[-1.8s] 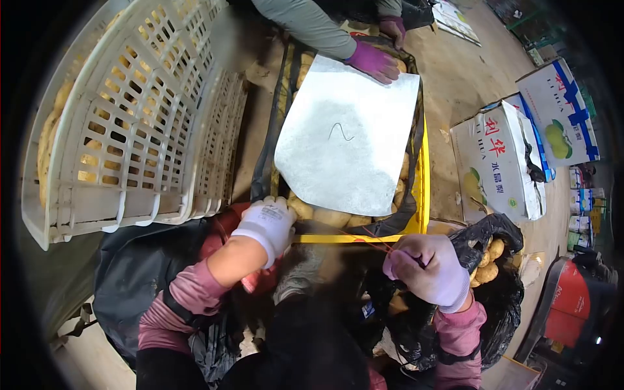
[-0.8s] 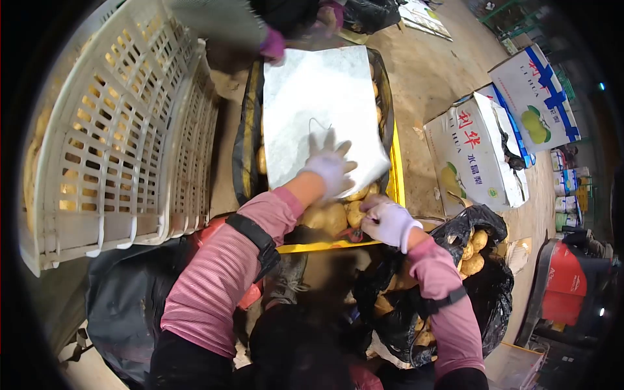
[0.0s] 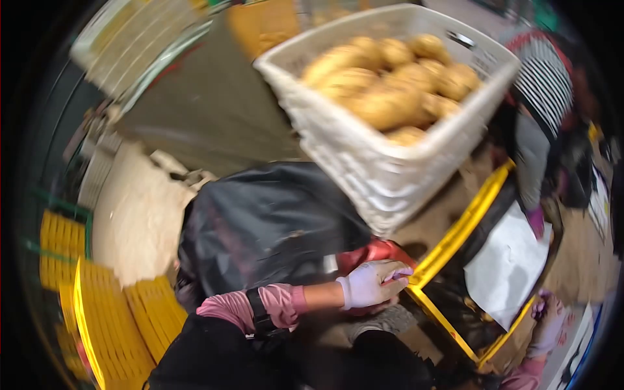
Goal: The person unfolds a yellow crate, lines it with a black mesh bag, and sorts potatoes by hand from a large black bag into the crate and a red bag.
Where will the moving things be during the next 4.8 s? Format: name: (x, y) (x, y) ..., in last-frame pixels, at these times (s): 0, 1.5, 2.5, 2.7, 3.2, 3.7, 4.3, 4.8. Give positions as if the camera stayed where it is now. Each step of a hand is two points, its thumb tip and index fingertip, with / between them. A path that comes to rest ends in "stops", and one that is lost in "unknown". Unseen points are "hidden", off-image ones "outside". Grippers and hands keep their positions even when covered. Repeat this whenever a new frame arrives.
yellow folding crate: hidden (97, 332) (86, 285) (90, 290) (98, 301) (114, 332) (127, 318) (124, 323)
left hand: (406, 286)/(408, 281) (97, 336)/(90, 333) (116, 323)/(103, 305) (125, 326)/(111, 309) (130, 329)/(116, 313) (134, 367)/(120, 342) (111, 321)/(107, 314) (109, 326)/(103, 316)
right hand: (552, 292)/(542, 294) (541, 303)/(529, 311) (535, 338)/(522, 339) (538, 331)/(528, 331) (537, 323)/(524, 322) (542, 273)/(536, 263) (532, 327)/(522, 326) (545, 271)/(539, 259)

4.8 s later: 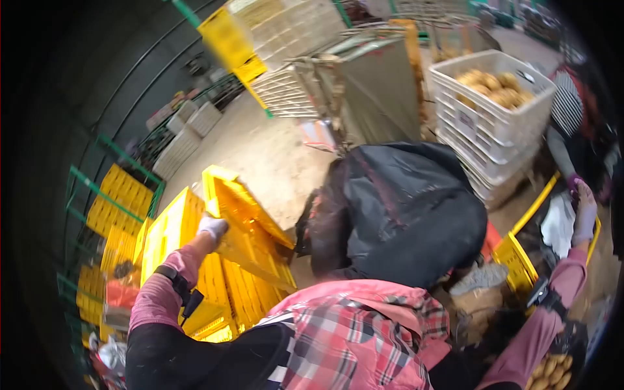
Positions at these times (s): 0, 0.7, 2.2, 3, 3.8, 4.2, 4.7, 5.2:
yellow folding crate: (246, 229) (307, 239) hidden hidden hidden (565, 356) hidden hidden
left hand: (225, 226)/(219, 217) (279, 264)/(281, 264) unknown
right hand: (578, 184)/(574, 181) (312, 209)/(324, 200) unknown

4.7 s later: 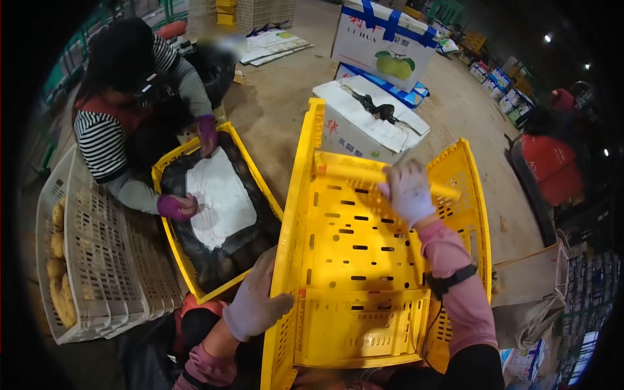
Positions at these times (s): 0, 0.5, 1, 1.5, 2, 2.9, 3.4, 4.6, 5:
yellow folding crate: (371, 249) (396, 238) (390, 315) (378, 319) (348, 302) (363, 261) (337, 317) (423, 302) (423, 302)
black mesh bag: (146, 356) (146, 356) (146, 356) (146, 356) (146, 356) (168, 379) (127, 379) hidden (426, 301)
left hand: (292, 299)/(291, 250) (310, 287)/(305, 240) (315, 273)/(309, 246) (306, 327)/(301, 274) (277, 355)/(250, 287) (162, 387)/(152, 384) unknown
right hand: (378, 185)/(387, 168) (359, 259)/(367, 238) outside (460, 365)/(460, 354) (475, 344)/(477, 329) (491, 296)/(501, 275) (454, 333)/(453, 305) unknown

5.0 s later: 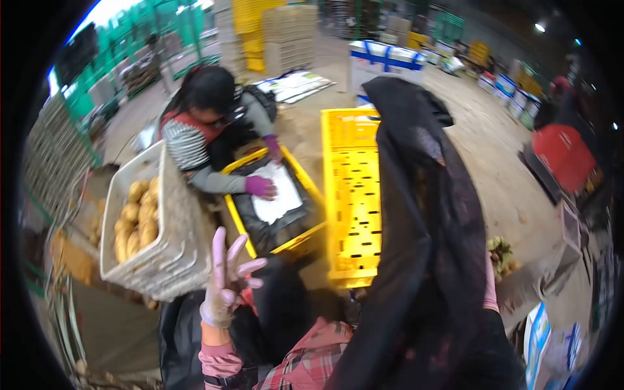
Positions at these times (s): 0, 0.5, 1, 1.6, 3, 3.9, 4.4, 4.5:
black mesh bag: (424, 224) (449, 217) (386, 177) (382, 172) (384, 152) (372, 140) (382, 136) (382, 139)
left hand: (228, 298)/(222, 238) (454, 269)/(453, 222) (371, 149)/(378, 130) (386, 162)/(372, 169) (290, 142)/(288, 135) (312, 158)/(314, 153) (353, 155)/(360, 142) (349, 168)/(353, 161)
right hand: (409, 121)/(410, 108) (408, 157)/(412, 148) (409, 118)/(414, 130) (399, 155)/(393, 145) (480, 135)/(477, 129) (432, 143)/(428, 142) (434, 159)/(430, 146) (416, 174)/(410, 157)

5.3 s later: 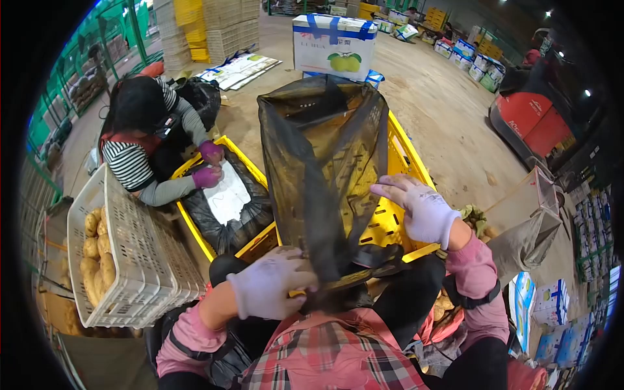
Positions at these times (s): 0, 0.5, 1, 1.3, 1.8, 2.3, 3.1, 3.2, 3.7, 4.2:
yellow folding crate: (351, 195) (350, 195) (347, 185) (347, 185) (347, 185) (347, 185) (336, 193) (343, 190) (336, 174) (223, 154)
black mesh bag: (322, 180) (324, 186) (347, 190) (353, 190) (348, 173) (334, 184) (334, 197) (340, 194) (333, 179) (223, 158)
left hand: (302, 296)/(309, 289) (278, 313)/(283, 307) (287, 318)/(292, 305) (290, 315)/(297, 303) (296, 156)/(297, 141) (294, 189)/(288, 186) (292, 223)/(267, 196) (296, 228)/(273, 200) (281, 238)/(265, 205) (171, 214)/(158, 196)
right hand: (399, 216)/(375, 197) (368, 221)/(353, 177) (454, 231)/(455, 224) (447, 261)/(449, 255) (390, 147)/(387, 133) (345, 158)/(354, 143) (322, 196)/(320, 184) (344, 155)/(337, 135) (437, 224)/(435, 211) (321, 154)/(317, 144)

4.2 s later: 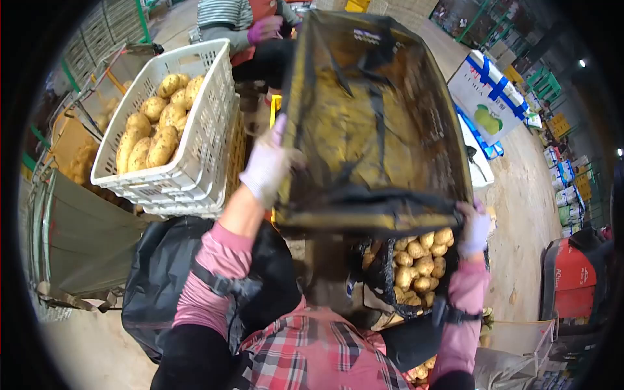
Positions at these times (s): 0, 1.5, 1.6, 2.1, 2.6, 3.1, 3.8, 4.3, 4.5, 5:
yellow folding crate: (371, 127) (342, 146) (341, 148) (340, 142) stops
black mesh bag: (371, 132) (341, 146) (341, 148) (340, 142) stops
large potato: hidden hidden hidden hidden (423, 212) (462, 242) (443, 218) (449, 216) (455, 223) (497, 316)
left hand: (300, 150)/(292, 119) (287, 173)/(253, 145) (296, 192)/(262, 163) (383, 204)/(368, 165) (444, 217)/(436, 206) (452, 230)/(447, 235) (446, 193)/(452, 207) (450, 210)/(445, 195) (453, 202)/(453, 210) (484, 273)/(479, 268)
right hand: (461, 205)/(461, 193) (444, 277)/(444, 272) (442, 283)/(440, 278) (464, 278)/(461, 273) (410, 220)/(419, 204) (448, 258)/(469, 227) (456, 227)/(459, 210) (437, 234)/(462, 210) (441, 239)/(477, 216) (490, 324)/(508, 307)

